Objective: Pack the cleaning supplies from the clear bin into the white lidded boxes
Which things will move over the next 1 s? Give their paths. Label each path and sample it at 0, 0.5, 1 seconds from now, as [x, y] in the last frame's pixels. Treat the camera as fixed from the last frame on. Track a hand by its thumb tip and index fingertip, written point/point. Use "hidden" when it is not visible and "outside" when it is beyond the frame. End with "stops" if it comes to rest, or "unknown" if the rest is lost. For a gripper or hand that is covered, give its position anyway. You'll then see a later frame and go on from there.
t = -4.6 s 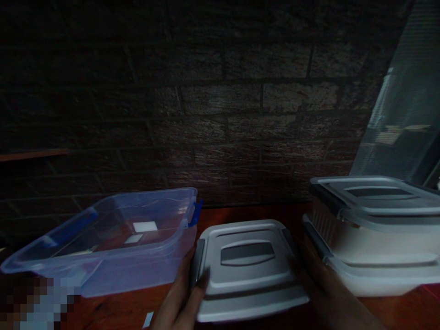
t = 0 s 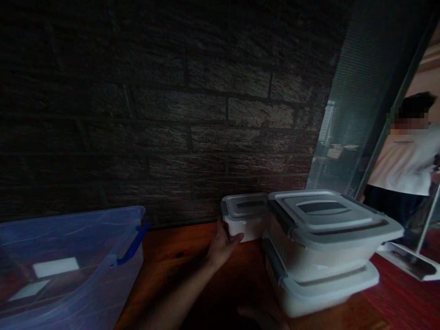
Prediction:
small white storage box: [247, 223] [245, 227] [207, 253]
gray box lid with dark handle: [249, 204] [247, 206] [208, 226]
left hand: [241, 233]/[231, 219] [229, 214]/[228, 214] [180, 248]/[175, 244]

